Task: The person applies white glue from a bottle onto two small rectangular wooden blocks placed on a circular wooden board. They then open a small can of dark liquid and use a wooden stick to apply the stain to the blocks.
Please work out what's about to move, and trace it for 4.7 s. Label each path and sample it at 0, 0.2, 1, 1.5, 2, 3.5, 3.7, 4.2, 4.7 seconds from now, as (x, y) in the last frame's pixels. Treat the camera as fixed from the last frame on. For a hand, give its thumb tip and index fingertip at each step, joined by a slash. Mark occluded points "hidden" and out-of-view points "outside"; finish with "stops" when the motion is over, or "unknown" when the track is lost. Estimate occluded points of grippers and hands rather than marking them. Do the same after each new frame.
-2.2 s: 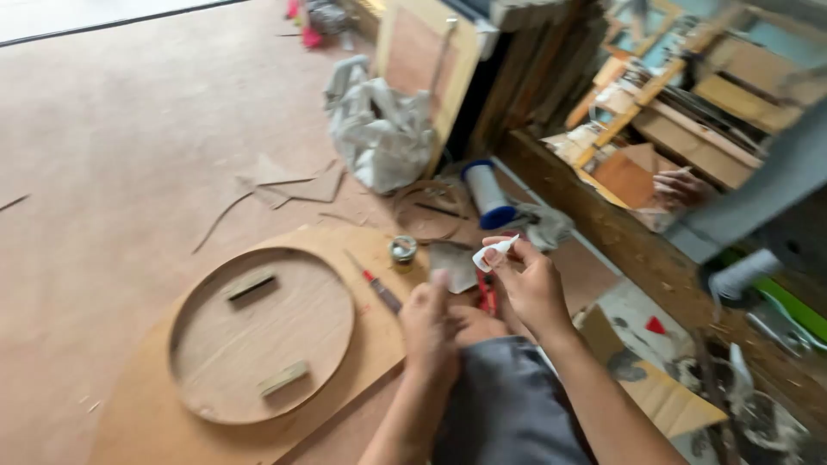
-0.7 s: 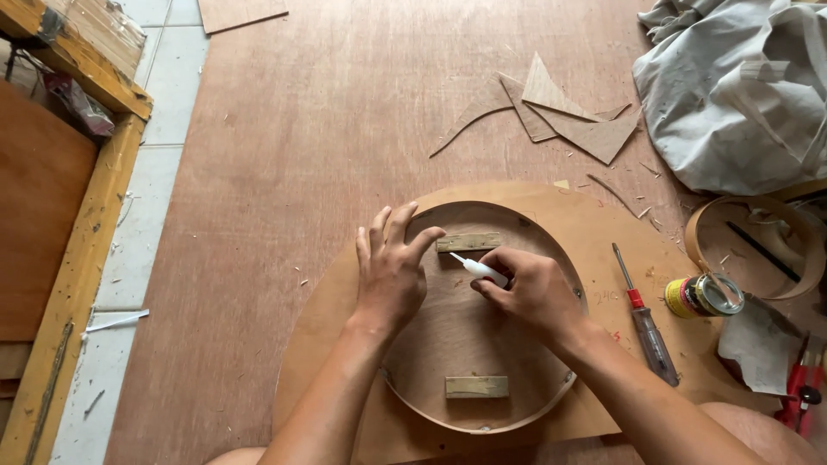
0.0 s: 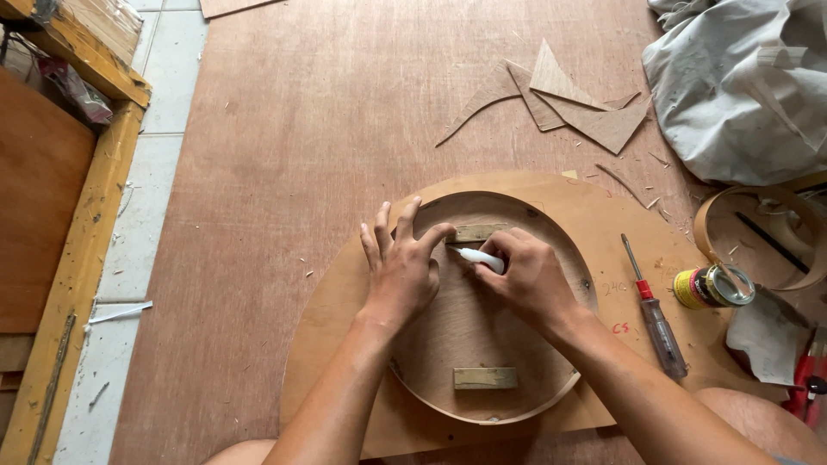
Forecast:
small white glue bottle: (482, 260) (482, 257) (516, 253) (517, 253) (536, 251) (514, 309) (510, 308) (506, 307) (518, 306)
left hand: (424, 266)/(450, 235) (425, 268)/(450, 235) (443, 267)/(462, 234) (472, 276)/(472, 237) (470, 278)/(471, 236) (431, 289)/(467, 294) (434, 289)/(469, 296) (437, 287)/(469, 292) (442, 289)/(481, 290)
right hand: (477, 267)/(486, 257) (474, 264)/(484, 255) (511, 258)/(518, 254) (510, 259)/(519, 255) (530, 259)/(537, 255) (517, 317)/(511, 303) (512, 315)/(510, 304) (503, 314)/(507, 306) (517, 314)/(521, 307)

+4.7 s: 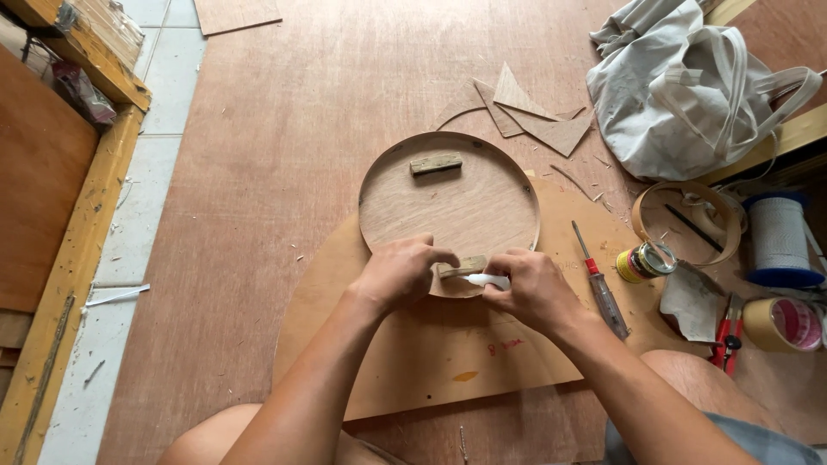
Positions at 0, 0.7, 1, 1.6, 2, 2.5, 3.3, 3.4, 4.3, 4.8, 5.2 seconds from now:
small white glue bottle: (487, 280) (511, 273) (513, 272) (532, 231) (517, 227) (508, 229) (480, 250) (476, 247) (482, 245) (488, 243) (505, 244)
round rimmed wooden board: (448, 216) (448, 216) (448, 216) (452, 213) (459, 268) (460, 248) (469, 300) stops
small rectangular wooden block: (435, 165) (435, 165) (435, 165) (440, 161) (512, 246) (502, 279) (474, 349) stops
small rectangular wooden block: (463, 266) (463, 266) (463, 266) (466, 265) (394, 271) (418, 195) (465, 225) stops
left hand: (421, 268)/(456, 269) (432, 273)/(468, 268) (434, 275)/(469, 268) (390, 250)/(354, 240) (372, 221)/(330, 199) (378, 223)/(361, 209) (414, 244)/(433, 208) (425, 260)/(448, 223) (426, 268)/(444, 228) stops
right hand: (486, 287)/(490, 281) (509, 281)/(517, 278) (512, 280)/(519, 277) (529, 245)/(531, 235) (515, 239)/(517, 230) (504, 241)/(508, 231) (477, 258)/(478, 245) (473, 257)/(474, 244) (478, 251)/(478, 241) (485, 248)/(484, 242) (500, 248)/(499, 243)

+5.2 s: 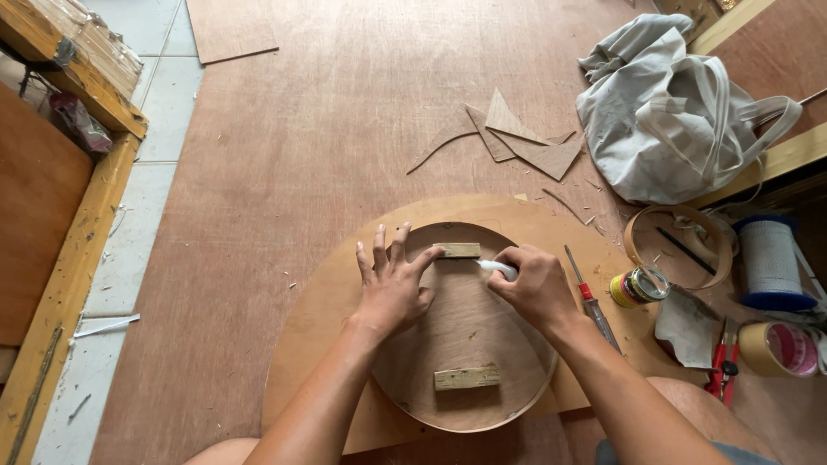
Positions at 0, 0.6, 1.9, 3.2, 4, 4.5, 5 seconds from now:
small white glue bottle: (498, 269) (527, 258) (465, 287) (477, 276) (500, 272) (522, 249) (544, 284)
round rimmed wooden board: (464, 327) (464, 327) (433, 228) (439, 252) stops
small rectangular wooden block: (467, 377) (467, 377) (420, 169) (427, 190) stops
small rectangular wooden block: (457, 251) (457, 251) (448, 266) (458, 294) stops
left hand: (421, 297)/(437, 253) (436, 387)/(461, 327) (422, 300)/(425, 255) (442, 319)/(441, 265) (444, 317)/(441, 263) (457, 326)/(462, 268) (463, 369)/(475, 330)
right hand: (493, 273)/(491, 267) (522, 260)/(522, 253) (468, 291)/(458, 278) (476, 280)/(471, 274) (499, 277)/(495, 271) (521, 260)/(526, 243) (542, 300)/(542, 278)

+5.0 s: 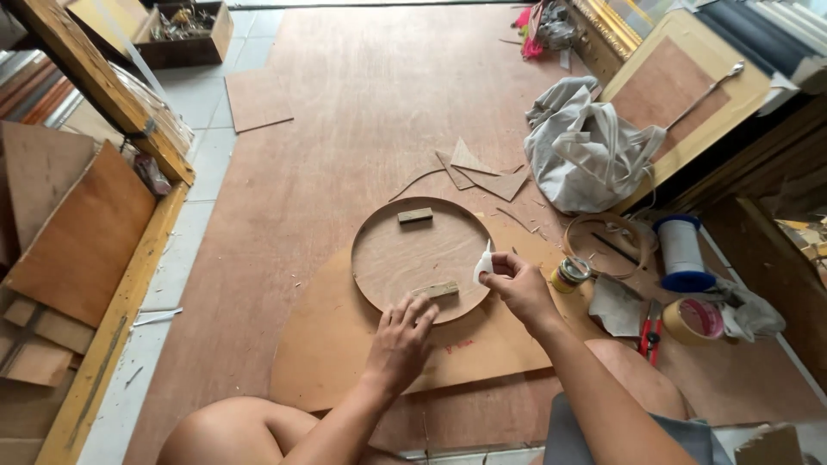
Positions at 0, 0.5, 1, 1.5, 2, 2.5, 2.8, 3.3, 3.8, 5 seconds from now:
small white glue bottle: (483, 266) (522, 273) (709, 272) (739, 307) (705, 304) (691, 323) (707, 319) (693, 312) (712, 317) (530, 318)
left hand: (429, 340)/(436, 307) (424, 361)/(410, 379) (653, 334)/(638, 340) (705, 314)/(691, 291) (668, 313)/(671, 292) (670, 335)/(674, 321) (674, 331)/(677, 319) (670, 328)/(667, 315) (676, 331)/(674, 320) (522, 324)/(514, 321)
right hand: (481, 276)/(483, 263) (510, 280)/(510, 269) (672, 273)/(685, 263) (694, 315)/(705, 304) (689, 323)/(683, 297) (751, 308)/(733, 314) (711, 299)/(712, 305) (796, 333)/(757, 347) (705, 304)/(710, 303) (680, 314)/(667, 320)

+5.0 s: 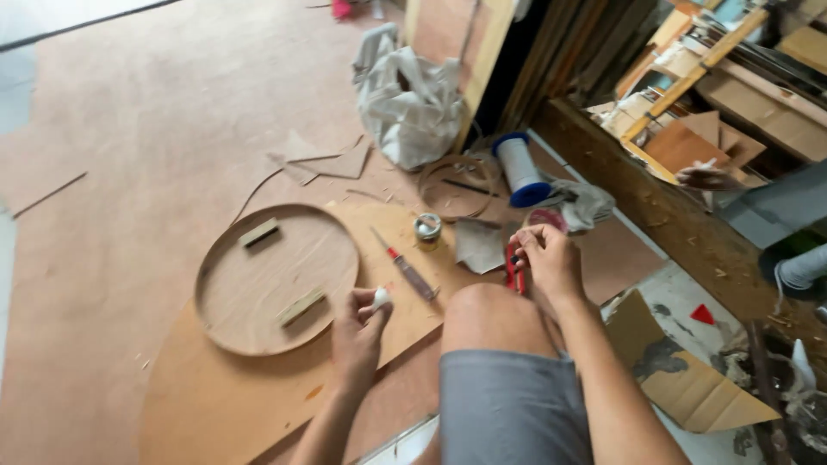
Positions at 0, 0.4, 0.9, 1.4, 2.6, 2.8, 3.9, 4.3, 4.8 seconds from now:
small white glue bottle: (380, 300) (335, 340) (325, 364) (312, 360) (616, 233) (610, 235) stops
round metal can lid: (428, 225) (428, 225) (428, 225) (428, 225) (428, 225) (428, 225) (428, 225) (428, 225) (374, 243)
thin wooden stick: (425, 221) (425, 221) (425, 221) (425, 221) (425, 221) (425, 221) (425, 221) (425, 221) (369, 238)
left hand: (388, 303)/(380, 302) (344, 348)/(335, 335) (332, 375)/(328, 362) (326, 356)/(317, 358) (605, 239)/(586, 229) (599, 253)/(582, 238) (283, 325)/(287, 321) (293, 312)/(288, 310) (296, 299)/(293, 311)
right hand: (523, 232)/(515, 241) (461, 269)/(461, 271) (366, 352)/(367, 354) (311, 371)/(321, 341) (608, 234)/(614, 231) (598, 236)/(609, 234) (317, 238)/(313, 240) (335, 277)/(340, 281) (393, 225)/(397, 186)

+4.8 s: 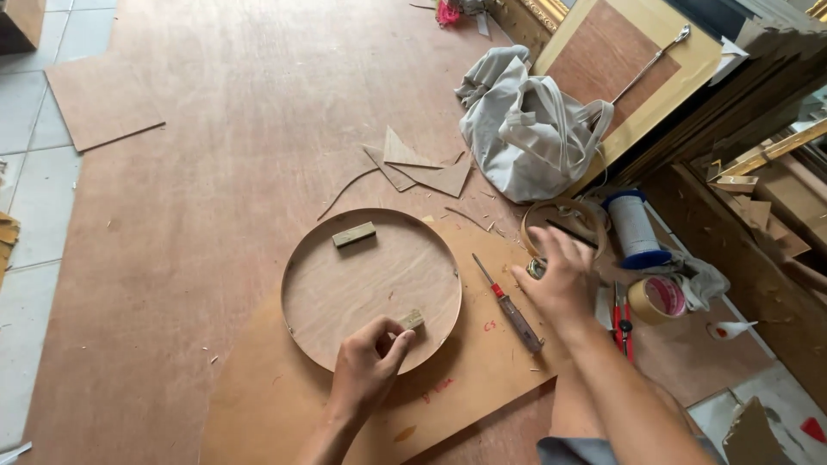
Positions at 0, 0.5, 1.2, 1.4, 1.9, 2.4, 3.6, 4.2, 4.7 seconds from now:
small yellow-labelled can: (536, 269) (435, 312) (405, 334) (403, 330) (401, 331) (405, 337) (409, 332) (400, 328) (403, 326)
round metal can lid: (505, 289) (446, 310) (415, 330) (412, 324) (409, 326) (417, 336) (424, 322) (406, 324) (426, 308)
thin wooden stick: (502, 282) (440, 299) (409, 318) (444, 288) (475, 320) hidden hidden hidden hidden
left hand: (409, 336)/(402, 349) (436, 355)/(404, 299) (426, 353)/(405, 317) (422, 353)/(395, 315) (421, 352)/(393, 317) (419, 354)/(404, 323) (422, 356)/(400, 319) (411, 347)/(394, 311) (416, 342)/(397, 308)
right hand: (513, 271)/(530, 232) (425, 336)/(452, 255) (423, 331)/(422, 290) (451, 302)/(460, 273) (485, 329)/(485, 319) (410, 341)/(400, 314) (431, 310)/(429, 318) (413, 326)/(413, 326) (440, 297)/(431, 303)

